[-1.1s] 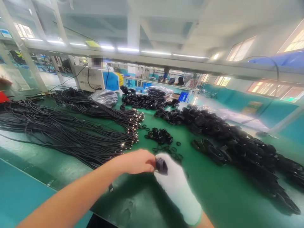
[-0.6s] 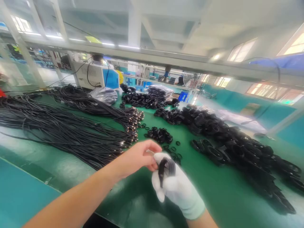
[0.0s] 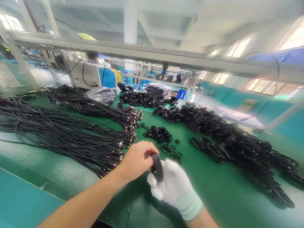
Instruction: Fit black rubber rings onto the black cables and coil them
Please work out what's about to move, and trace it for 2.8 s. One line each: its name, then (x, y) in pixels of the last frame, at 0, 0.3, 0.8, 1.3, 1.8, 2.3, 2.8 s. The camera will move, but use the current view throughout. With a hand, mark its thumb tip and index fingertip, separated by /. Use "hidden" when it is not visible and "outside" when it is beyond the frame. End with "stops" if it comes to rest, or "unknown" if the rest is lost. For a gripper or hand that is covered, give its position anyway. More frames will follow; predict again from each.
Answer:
black cable: (157, 168) (159, 165) (156, 159) (152, 165) (161, 163) (204, 138) (234, 145)
left hand: (152, 158)/(159, 157) (154, 160)/(162, 152) (155, 161)/(155, 164) (145, 162)/(156, 156) (151, 146)/(152, 144) (148, 149)/(148, 149) (149, 150)/(150, 153)
right hand: (165, 158)/(151, 164) (163, 154)/(150, 163) (154, 172)/(153, 154) (148, 181)/(148, 159) (170, 160)/(152, 158) (203, 142)/(209, 132) (232, 132)/(234, 130)

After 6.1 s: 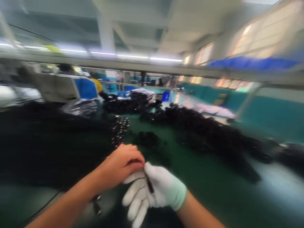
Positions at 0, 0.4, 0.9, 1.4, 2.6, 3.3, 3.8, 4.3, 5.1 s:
black cable: (148, 180) (151, 179) (154, 154) (166, 177) (148, 195) (145, 198) (151, 176) (137, 224) (139, 190)
left hand: (141, 167)/(141, 171) (147, 163)/(147, 169) (142, 160)/(145, 163) unknown
right hand: (141, 163)/(121, 186) (150, 160)/(129, 188) (175, 155)/(163, 158) (171, 145)/(165, 148) (153, 195)/(131, 196) (144, 196)/(129, 199) (152, 162)/(143, 158) (132, 223)/(116, 226) (133, 184)/(128, 181)

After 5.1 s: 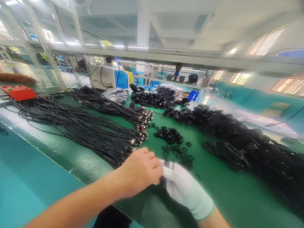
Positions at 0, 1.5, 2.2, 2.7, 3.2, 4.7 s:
black cable: (164, 174) (155, 191) (162, 211) (168, 197) (167, 175) (163, 171)
left hand: (160, 178)/(154, 177) (147, 184)/(152, 181) (156, 200)/(171, 194) (157, 182)/(171, 185) (161, 164)/(164, 160) (155, 166)/(161, 168)
right hand: (160, 167)/(156, 163) (149, 216)/outside (154, 224)/(149, 225) (175, 215)/(165, 163) (163, 178)/(154, 171) (155, 181)/(152, 175)

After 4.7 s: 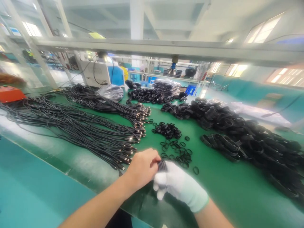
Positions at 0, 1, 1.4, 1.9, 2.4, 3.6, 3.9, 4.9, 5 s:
black cable: (161, 167) (186, 153) (182, 153) (183, 156) (166, 163) (169, 163) (164, 159) (163, 155) (162, 156)
black rubber ring: hidden hidden (166, 159) (163, 172) (168, 175) hidden hidden hidden hidden
left hand: (153, 163)/(159, 164) (163, 152)/(163, 154) (170, 156)/(166, 160) (157, 170)/(162, 171) (167, 181)/(170, 163) (163, 154)/(173, 153) (159, 149)/(166, 148) (160, 155)/(159, 161) (154, 153)/(160, 151)
right hand: (154, 178)/(151, 172) (178, 149)/(176, 145) (176, 152)/(171, 149) (175, 166)/(171, 153) (158, 170)/(158, 147) (175, 152)/(162, 160) (172, 151)/(158, 157) (161, 165)/(157, 154) (160, 167)/(157, 153)

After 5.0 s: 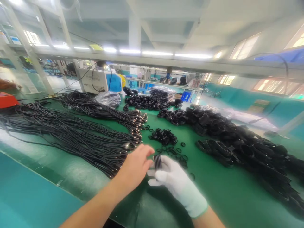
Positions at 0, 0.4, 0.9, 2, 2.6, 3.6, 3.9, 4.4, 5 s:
black cable: (158, 163) (156, 166) (158, 169) (218, 141) hidden hidden hidden (227, 147) (227, 147)
black cable: hidden hidden hidden hidden hidden (112, 123) (151, 165) (160, 178) (182, 169)
left hand: (150, 160)/(156, 157) (149, 158)/(158, 157) (154, 164)/(160, 156) (153, 155)/(152, 159) (149, 164)/(151, 163) (106, 119)/(108, 120) (127, 124)/(129, 125) (161, 169)/(158, 175) (152, 181)/(151, 187)
right hand: (156, 173)/(153, 160) (156, 175)/(150, 159) (163, 161)/(148, 166) (224, 136)/(226, 134) (178, 148)/(181, 137) (157, 163)/(160, 153) (163, 158)/(143, 163) (152, 188)/(138, 191) (195, 143)/(189, 142)

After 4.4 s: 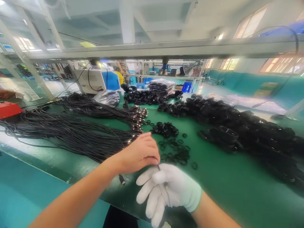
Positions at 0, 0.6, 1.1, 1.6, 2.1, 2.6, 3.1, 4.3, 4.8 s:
black cable: (159, 170) (182, 160) (167, 176) (175, 163) (165, 182) (174, 162) (164, 183) (160, 175) (173, 156)
left hand: (160, 161)/(158, 167) (153, 173)/(153, 178) (160, 159)/(155, 159) (153, 154)/(154, 160) (161, 165)/(158, 162) (152, 174)/(153, 178) (158, 162)/(157, 165) (148, 157)/(151, 164) (159, 167)/(157, 173)
right hand: (152, 179)/(139, 184) (193, 133)/(187, 133) (167, 171)/(149, 170) (182, 147)/(170, 145) (164, 180)/(146, 175) (177, 150)/(172, 150) (165, 182)/(146, 178) (161, 174)/(150, 169) (176, 143)/(168, 136)

